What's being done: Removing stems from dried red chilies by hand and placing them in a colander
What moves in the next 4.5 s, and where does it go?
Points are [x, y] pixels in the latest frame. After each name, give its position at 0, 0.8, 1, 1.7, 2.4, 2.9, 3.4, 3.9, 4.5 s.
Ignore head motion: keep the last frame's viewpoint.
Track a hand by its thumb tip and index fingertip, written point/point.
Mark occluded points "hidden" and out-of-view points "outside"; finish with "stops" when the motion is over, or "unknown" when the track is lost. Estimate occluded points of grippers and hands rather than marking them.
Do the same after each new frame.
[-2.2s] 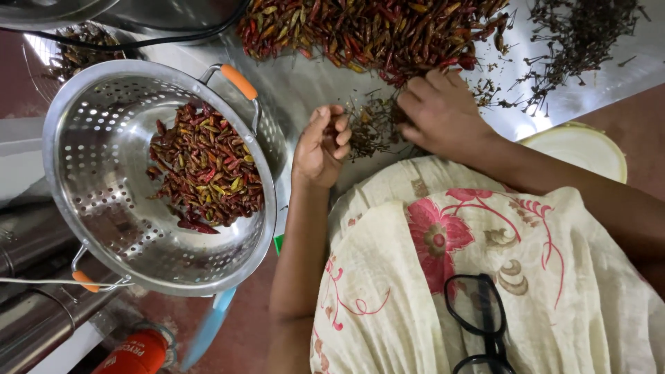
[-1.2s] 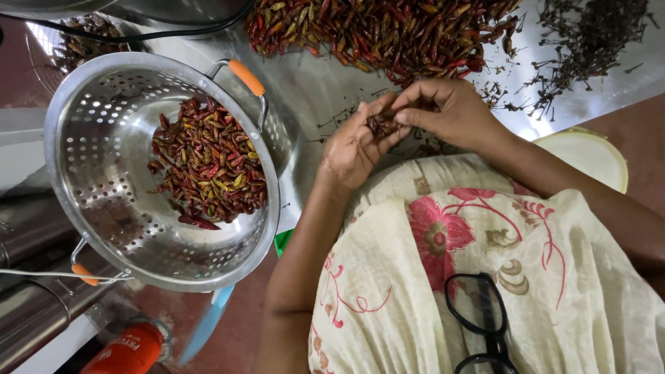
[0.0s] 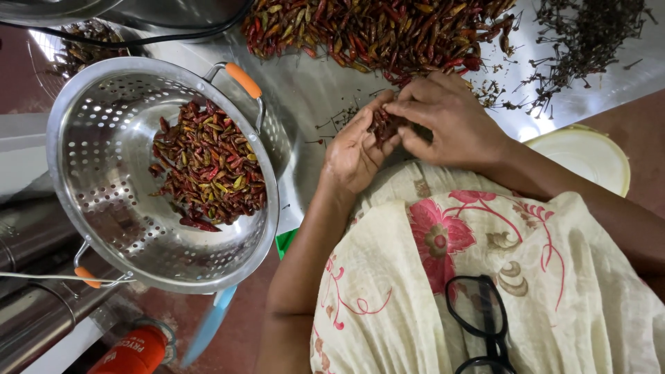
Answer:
small handful of dried chilies: [382, 124] [380, 125] [379, 123] [387, 129] [392, 129] [392, 122] [393, 113] [395, 115] [403, 139]
left hand: [371, 111]/[389, 98] [362, 103]/[393, 92] [357, 101]/[393, 94] [382, 111]/[386, 101] [411, 129]/[409, 120] [416, 145]/[418, 139] [332, 83]/[408, 76] [338, 87]/[410, 80] [413, 130]/[411, 122]
right hand: [402, 131]/[386, 105] [390, 126]/[397, 112] [397, 131]/[402, 121] [407, 126]/[407, 119] [406, 114]/[405, 110] [425, 123]/[415, 122] [470, 58]/[467, 60] [425, 110]/[414, 107] [420, 131]/[422, 128]

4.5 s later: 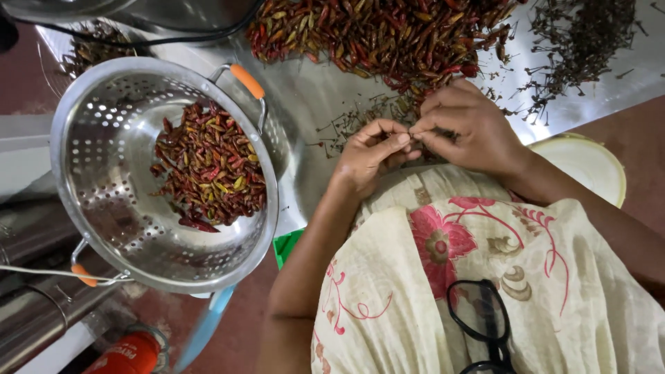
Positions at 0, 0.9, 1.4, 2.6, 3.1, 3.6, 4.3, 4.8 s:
small handful of dried chilies: [400, 143] hidden hidden [385, 130] [391, 135] [387, 132] stops
left hand: [410, 135]/[408, 127] [359, 153]/[373, 142] [376, 126]/[375, 121] [327, 108]/[384, 103] [367, 122]/[382, 99] [383, 143]/[382, 103] [382, 135]/[364, 91] [393, 136]/[389, 107]
right hand: [417, 135]/[419, 132] [514, 90]/[516, 88] [521, 105]/[519, 104] [412, 124]/[387, 119] [405, 136]/[400, 126] [400, 139]/[402, 133] [399, 123]/[399, 123] [399, 126]/[403, 123]

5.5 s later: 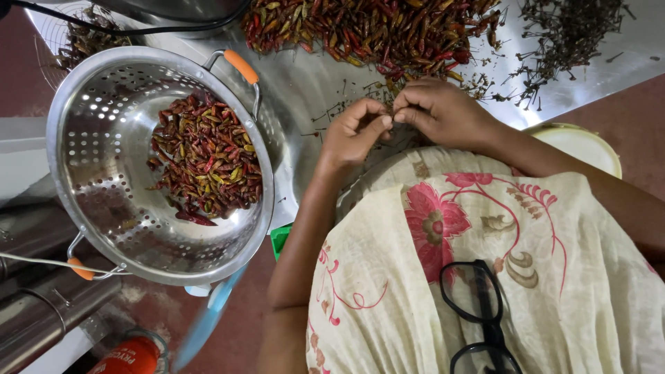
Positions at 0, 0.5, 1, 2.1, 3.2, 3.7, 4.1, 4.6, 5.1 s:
small handful of dried chilies: [382, 121] [399, 104] hidden hidden hidden hidden hidden hidden hidden
left hand: [389, 116]/[388, 113] [395, 107]/[396, 103] [230, 139]/[226, 124] [401, 116]/[404, 89] [399, 110]/[405, 103] [399, 109]/[403, 104] [364, 109]/[377, 104] [406, 119]/[411, 107] [406, 92]/[401, 90]
right hand: [394, 116]/[402, 117] [415, 93]/[411, 102] [527, 31]/[545, 18] [427, 114]/[416, 102] [417, 100]/[414, 93] [411, 106]/[408, 97] [426, 99]/[421, 97] [429, 113]/[423, 106] [424, 86]/[425, 84]

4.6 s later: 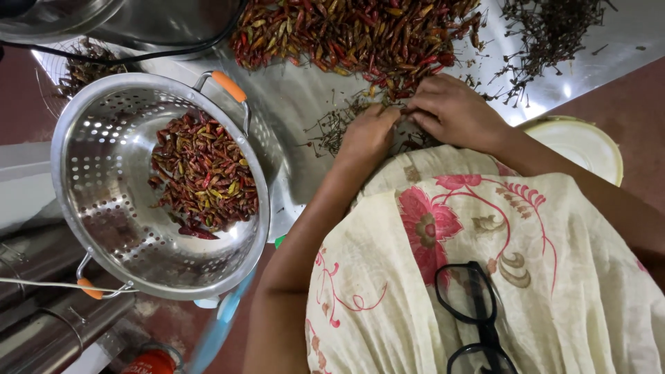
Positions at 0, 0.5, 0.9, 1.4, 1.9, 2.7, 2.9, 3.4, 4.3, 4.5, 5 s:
left hand: [396, 125]/[400, 112] [392, 99]/[387, 97] [338, 113]/[341, 109] [369, 122]/[373, 116] [390, 124]/[389, 121] [398, 143]/[396, 142] [387, 148]/[388, 146] [262, 141]/[270, 133] [375, 113]/[373, 109] [368, 115]/[370, 114] [392, 118]/[393, 119]
right hand: [417, 118]/[411, 111] [408, 93]/[409, 91] [435, 88]/[446, 82] [398, 113]/[396, 106] [392, 130]/[396, 120] [396, 135]/[405, 137] [412, 130]/[407, 135] [438, 71]/[441, 64] [380, 104]/[379, 102] [388, 100]/[384, 99] [391, 115]/[393, 118]

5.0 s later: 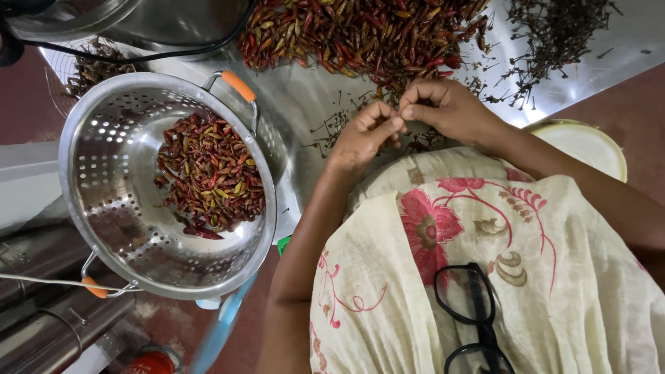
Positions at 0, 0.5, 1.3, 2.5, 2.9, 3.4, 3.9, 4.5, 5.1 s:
dried red chili: hidden hidden hidden [404, 92] [407, 98] [402, 129] hidden hidden hidden
left hand: [400, 118]/[400, 119] [352, 106]/[359, 107] [390, 113]/[382, 109] [397, 95]/[395, 101] [402, 114]/[398, 111] [403, 135]/[397, 130] [385, 112]/[386, 125] [404, 108]/[405, 101] [303, 124]/[300, 106]
right hand: [399, 115]/[401, 118] [484, 65]/[484, 65] [404, 108]/[397, 91] [451, 85]/[449, 77] [414, 106]/[414, 104] [410, 127]/[415, 126] [481, 74]/[491, 68] [449, 93]/[449, 86] [423, 99]/[419, 96]

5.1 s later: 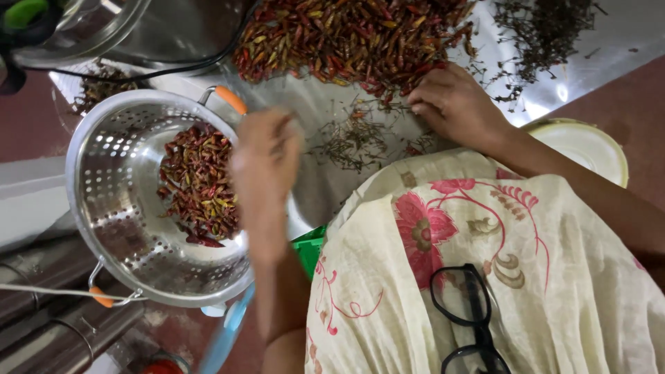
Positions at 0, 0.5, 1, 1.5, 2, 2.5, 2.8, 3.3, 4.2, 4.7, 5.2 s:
dried red chili: hidden hidden hidden [425, 103] [415, 102] [398, 114] [394, 112] [389, 136] hidden hidden hidden
a few dried red chilies: hidden hidden hidden hidden hidden hidden hidden hidden [405, 92] [398, 103] [381, 116]
left hand: [292, 135]/[289, 118] [353, 171]/[359, 172] [377, 155]/[382, 151] [410, 156]/[411, 138] [413, 117]/[405, 117] [405, 122]/[394, 115] [394, 120]/[387, 116] [376, 127]/[378, 129] [391, 124]/[386, 102] [406, 119]/[393, 104] [358, 86]/[396, 97]
right hand: [411, 107]/[406, 104] [389, 105]/[384, 99] [399, 106]/[396, 105] [439, 102]/[426, 101] [417, 110]/[413, 104] [404, 120]/[401, 110] [399, 124]/[393, 116] [401, 132]/[395, 133] [420, 94]/[421, 73] [414, 102]/[410, 88] [410, 102]/[403, 92]

